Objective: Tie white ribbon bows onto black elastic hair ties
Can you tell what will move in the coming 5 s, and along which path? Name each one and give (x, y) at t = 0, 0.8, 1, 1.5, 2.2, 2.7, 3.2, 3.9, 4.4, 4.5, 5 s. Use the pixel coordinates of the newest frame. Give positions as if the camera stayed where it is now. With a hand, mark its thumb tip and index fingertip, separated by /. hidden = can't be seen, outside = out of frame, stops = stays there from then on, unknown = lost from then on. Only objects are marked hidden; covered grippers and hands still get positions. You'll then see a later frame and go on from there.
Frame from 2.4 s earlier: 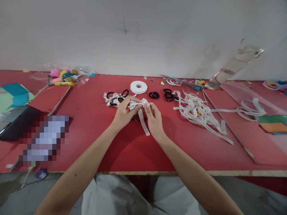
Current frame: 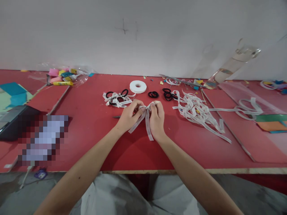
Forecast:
white ribbon bow on black hair tie: (146, 110) (146, 109) (146, 108) (144, 106) (143, 108) (143, 108) (139, 103) (137, 101) (138, 101) (139, 102) (144, 106)
left hand: (145, 108)/(143, 108) (144, 106)/(145, 107) (142, 104)/(142, 107) (142, 103)/(139, 108) (145, 107)/(136, 114) (145, 108)/(139, 113) (142, 103)/(137, 109) (137, 98)/(132, 106) (138, 99)/(134, 105) (139, 100)/(135, 106) (146, 106)/(141, 111)
right hand: (153, 103)/(152, 109) (152, 101)/(151, 107) (151, 101)/(150, 108) (145, 103)/(147, 105) (144, 105)/(144, 108) (146, 104)/(143, 107) (145, 106)/(145, 105) (137, 109)/(139, 108) (139, 108)/(141, 111) (140, 108)/(142, 112) (148, 104)/(148, 102)

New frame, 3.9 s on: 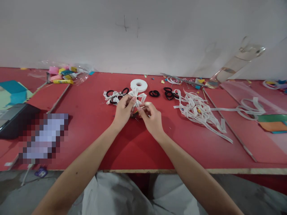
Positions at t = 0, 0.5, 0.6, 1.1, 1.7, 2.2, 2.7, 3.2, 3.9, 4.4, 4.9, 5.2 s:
white ribbon bow on black hair tie: (138, 100) (139, 100) (140, 101) (145, 105) (145, 107) (144, 108) (145, 108) (143, 107) stops
left hand: (138, 97)/(133, 105) (139, 97)/(135, 104) (140, 99)/(136, 105) (148, 105)/(142, 110) (143, 105)/(142, 109) (142, 104)/(140, 110) (143, 104)/(140, 110) (140, 103)/(140, 109) (142, 104)/(141, 109) (143, 103)/(142, 109) (143, 104)/(142, 109) (141, 101)/(140, 106)
right hand: (138, 108)/(140, 107) (140, 107)/(142, 110) (141, 107)/(143, 111) (149, 103)/(149, 101) (149, 104)/(145, 106) (146, 105)/(143, 107) (148, 104)/(145, 109) (145, 105)/(143, 107) (146, 105)/(144, 110) (146, 105)/(144, 109) (145, 106)/(144, 110) (146, 104)/(143, 108)

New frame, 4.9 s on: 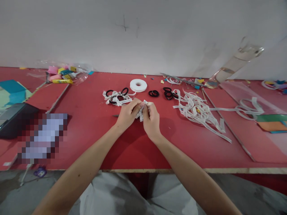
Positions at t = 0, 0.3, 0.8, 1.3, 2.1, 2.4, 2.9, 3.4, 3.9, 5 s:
white ribbon bow on black hair tie: (142, 109) (141, 108) (141, 109) (141, 111) (137, 107) (141, 103) (141, 102) (141, 102) (144, 103) (142, 102)
left hand: (143, 103)/(141, 109) (140, 101)/(140, 106) (143, 101)/(139, 107) (144, 102)/(140, 108) (137, 97)/(136, 104) (133, 93)/(136, 103) (140, 99)/(138, 99) (139, 100)/(139, 99) (141, 101)/(142, 102) (141, 101)/(141, 100)
right hand: (144, 105)/(143, 110) (145, 104)/(143, 108) (147, 103)/(145, 108) (156, 100)/(154, 100) (141, 105)/(139, 106) (147, 101)/(146, 101) (147, 100)/(144, 103) (143, 104)/(143, 102) (147, 101)/(146, 105) (144, 103)/(144, 103)

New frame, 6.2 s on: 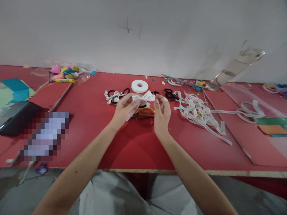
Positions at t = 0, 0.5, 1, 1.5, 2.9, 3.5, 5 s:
white ribbon bow on black hair tie: (143, 99) (144, 101) (149, 100) (132, 94) (142, 107) (118, 89) (114, 89)
left hand: (140, 99)/(140, 97) (143, 102)/(144, 98) (145, 103)/(145, 100) (132, 93)/(131, 92) (144, 107)/(141, 108) (119, 91)/(118, 92) (152, 120)/(152, 120)
right hand: (157, 100)/(157, 96) (148, 103)/(146, 103) (153, 101)/(151, 101) (149, 102)/(147, 105) (150, 101)/(148, 104) (160, 99)/(156, 101) (153, 111)/(151, 115)

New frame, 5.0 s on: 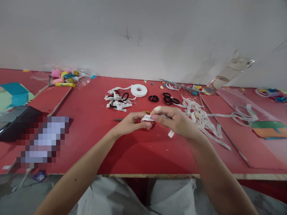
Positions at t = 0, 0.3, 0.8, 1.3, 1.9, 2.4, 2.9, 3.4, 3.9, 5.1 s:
white printed ribbon strip: (150, 118) (153, 109) (162, 112) (150, 122) (150, 132) (147, 127) (148, 128) (158, 124) (159, 114) (157, 115)
black elastic hair tie: (155, 99) (155, 99) (155, 99) (155, 99) (158, 97) (150, 111) (141, 129) stops
left hand: (152, 124)/(151, 124) (142, 109)/(141, 116) (132, 113)/(127, 123) (131, 132)/(128, 140) (152, 122)/(148, 127) (142, 116)/(139, 123) (145, 115)/(141, 122) (152, 115)/(145, 122) (144, 112)/(142, 118) (122, 107)/(122, 97)
right hand: (152, 117)/(151, 120) (177, 95)/(174, 104) (211, 98)/(203, 107) (167, 106)/(166, 104) (159, 99)/(157, 98) (145, 126)/(140, 125) (149, 120)/(142, 125) (149, 120)/(148, 119) (160, 107)/(156, 119) (157, 110)/(150, 119)

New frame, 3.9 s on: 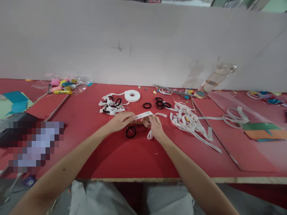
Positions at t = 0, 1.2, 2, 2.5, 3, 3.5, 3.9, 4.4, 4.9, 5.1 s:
white ribbon bow on black hair tie: (108, 99) (108, 100) (104, 96) (112, 100) (98, 103) (98, 103) (98, 103) (98, 103) (100, 98) (100, 96)
white printed ribbon strip: (148, 118) (146, 119) (146, 119) (147, 119) (146, 119) (146, 120) (143, 124) stops
white ribbon bow on black hair tie: hidden (122, 102) (122, 102) (122, 102) (122, 102) (122, 102) (116, 96) (128, 108) stops
left hand: (134, 116)/(133, 122) (115, 112)/(116, 103) (104, 95)/(105, 92) (115, 102)/(114, 98) (119, 106)/(122, 101) (108, 103)/(108, 102) (113, 96)/(112, 95) (128, 110)/(129, 103) (97, 100)/(100, 98) (99, 99)/(103, 98)
right hand: (148, 111)/(146, 123) (145, 114)/(140, 123) (145, 114)/(140, 123) (145, 114)/(139, 124) (145, 115)/(139, 124) (144, 115)/(139, 124) (142, 118)/(136, 129) (141, 121)/(135, 131) stops

